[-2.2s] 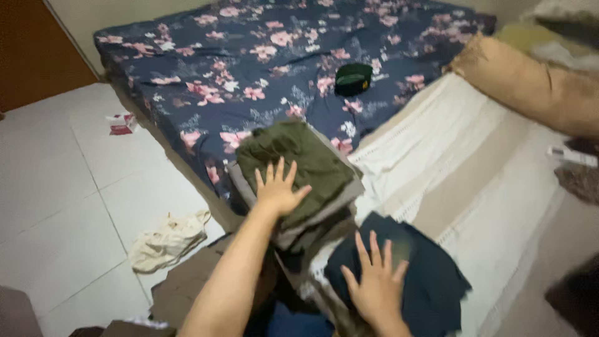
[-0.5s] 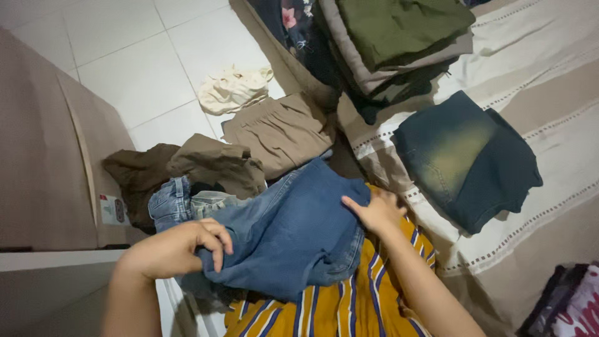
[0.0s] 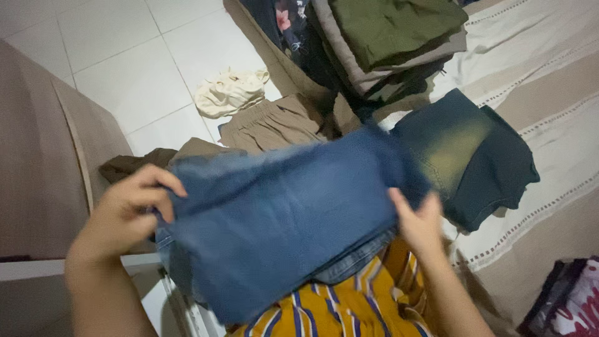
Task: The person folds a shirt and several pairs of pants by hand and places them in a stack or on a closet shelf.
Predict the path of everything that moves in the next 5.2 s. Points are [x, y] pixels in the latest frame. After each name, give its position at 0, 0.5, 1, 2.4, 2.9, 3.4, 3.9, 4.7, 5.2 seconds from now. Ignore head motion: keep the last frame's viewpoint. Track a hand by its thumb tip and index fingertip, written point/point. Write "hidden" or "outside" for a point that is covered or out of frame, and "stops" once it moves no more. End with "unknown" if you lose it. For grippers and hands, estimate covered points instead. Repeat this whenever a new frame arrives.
blue jeans with leather patch: [285, 223] [289, 204] [291, 204] [276, 204] [278, 199] [262, 206] [256, 213] [301, 201] [314, 213]
left hand: [146, 222]/[162, 222] [270, 242]/[273, 202] [309, 235]/[322, 213] [305, 233]/[317, 193] [211, 190]/[187, 187] [169, 188]/[161, 192] [165, 191]/[159, 201] [299, 209]/[294, 176] [308, 210]/[300, 192]
right hand: [393, 192]/[426, 194] [373, 224]/[383, 207] [368, 219]/[376, 205] [368, 220]/[368, 209] [372, 220]/[368, 194] [360, 252]/[347, 230] [320, 217]/[334, 198] [297, 226]/[290, 213] [345, 223]/[367, 199]

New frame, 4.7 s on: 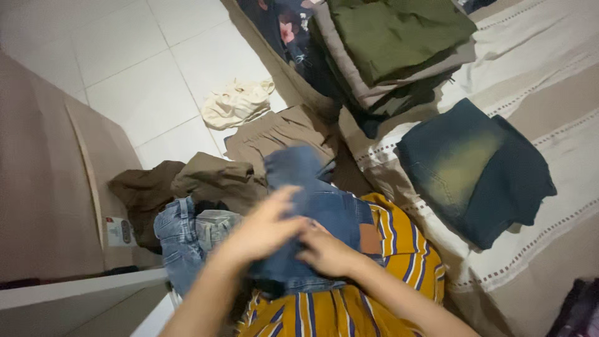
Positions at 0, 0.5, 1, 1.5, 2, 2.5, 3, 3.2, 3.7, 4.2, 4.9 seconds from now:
blue jeans with leather patch: [304, 215] [320, 227] [327, 232] [525, 159] [483, 171] [486, 165] [486, 172] stops
khaki elastic-waist pants: [281, 136] [281, 136] [281, 136] [281, 136] [281, 136] [281, 136] [277, 160] [278, 159] [280, 153] [262, 135] [316, 218]
left hand: [301, 225]/[296, 191] [312, 225]/[304, 206] [314, 234]/[313, 220] [489, 229]/[503, 223] [453, 201]/[478, 186] [424, 165]/[422, 134] [281, 182]/[291, 188] [288, 172]/[291, 179] [270, 167]/[278, 171] [262, 138]/[262, 135] [267, 260]/[290, 244]
right hand: [301, 241]/[294, 227] [352, 236]/[373, 210] [358, 247]/[377, 209] [501, 209]/[503, 192] [555, 202]/[524, 202] [466, 173]/[505, 156] [468, 193]/[498, 175] [468, 194]/[498, 176] [470, 196]/[496, 178] [468, 197]/[488, 179] [367, 209]/[336, 209]

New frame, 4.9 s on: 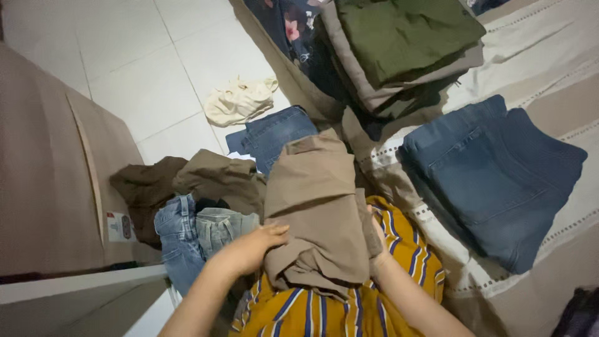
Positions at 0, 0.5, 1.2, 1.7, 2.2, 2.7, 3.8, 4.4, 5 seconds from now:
khaki elastic-waist pants: [316, 213] [322, 203] [310, 213] [309, 210] [310, 212] [243, 186] [306, 184] [333, 193] [504, 192]
left hand: [266, 253]/[290, 238] [330, 204]/[319, 175] [228, 193]/[220, 180] [383, 250]/[361, 224] [286, 192]/[277, 195] [150, 171]/[147, 178] [124, 164]/[124, 167] [147, 168]/[144, 169] [512, 200]/[536, 189]
right hand: [367, 206]/[336, 205] [338, 238]/[328, 205] [407, 219]/[399, 209] [413, 213]/[398, 196] [404, 231]/[401, 200] [412, 224]/[401, 201] [583, 211]/outside [385, 263]/[372, 219] [482, 240]/[489, 195]

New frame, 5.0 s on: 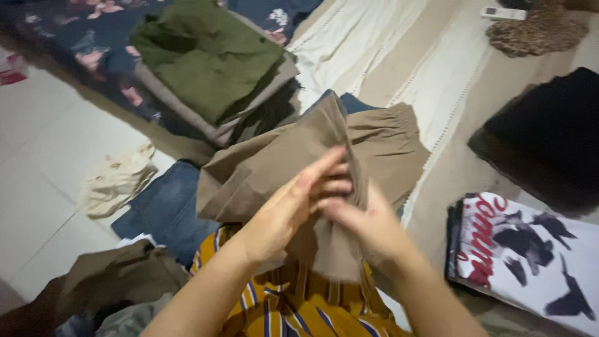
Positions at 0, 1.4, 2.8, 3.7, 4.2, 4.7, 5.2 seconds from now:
khaki elastic-waist pants: [309, 173] [313, 178] [348, 183] [352, 190] [279, 87] [179, 47] [184, 58]
left hand: [305, 182]/[336, 157] [265, 213]/[266, 204] [364, 171]/[365, 145] [299, 178]/[296, 181] [221, 56]/[249, 54] [145, 66]/[164, 71] [195, 225]/[176, 218]
right hand: [330, 214]/[330, 171] [395, 132]/[407, 133] [372, 254]/[365, 248] [385, 235]/[373, 231] [362, 141]/[352, 129] [249, 82]/[252, 79] [268, 205]/[280, 173]

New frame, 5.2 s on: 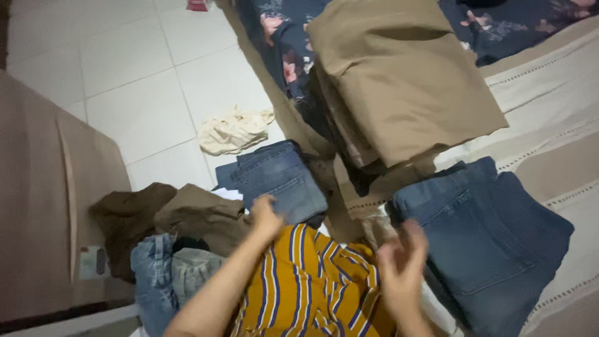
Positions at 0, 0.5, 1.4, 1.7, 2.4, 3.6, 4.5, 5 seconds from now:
faded blue jeans: [276, 183] [276, 181] [319, 289] outside [499, 232] [409, 189] stops
black pants: hidden hidden [280, 197] [280, 197] [280, 197] [283, 177] [346, 228] [568, 215]
left hand: [286, 214]/[272, 199] [289, 199]/[290, 195] outside/[261, 325] outside [451, 266]/[476, 245] [272, 194]/[275, 181] [300, 204]/[329, 202] [461, 234]/[479, 221]
right hand: [383, 251]/[409, 225] [357, 279]/[363, 260] [344, 274]/[304, 271] [489, 294]/[440, 265] outside [463, 226]/[494, 205] [407, 286]/[352, 270] outside

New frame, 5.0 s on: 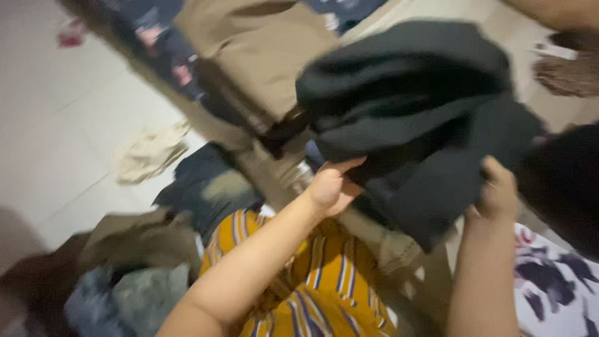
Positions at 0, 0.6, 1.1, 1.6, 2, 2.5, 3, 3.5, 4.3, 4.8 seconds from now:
black pants: [421, 122] [408, 151] [405, 151] [396, 156] [388, 152] [398, 145] stops
dark navy jeans with faded patch: [211, 189] [211, 189] [211, 189] [211, 189] [211, 189] [212, 177] [212, 184] [205, 159] [238, 232] [498, 78]
left hand: [358, 163]/[372, 151] [357, 166]/[360, 137] [355, 121]/[364, 107] [378, 131]/[381, 109] [331, 179]/[339, 161] [242, 207]/[240, 196] [256, 194]/[259, 190] [207, 178]/[215, 175] [232, 276]/[244, 243] [495, 194]/[470, 191]
right hand: [485, 161]/[470, 154] [417, 172]/[486, 143] [436, 177]/[480, 155] [395, 147]/[422, 126] [391, 160]/[404, 138] [370, 174]/[382, 150] [367, 174]/[380, 148] [368, 171]/[381, 145] [295, 254]/[290, 249] [453, 154]/[438, 144]

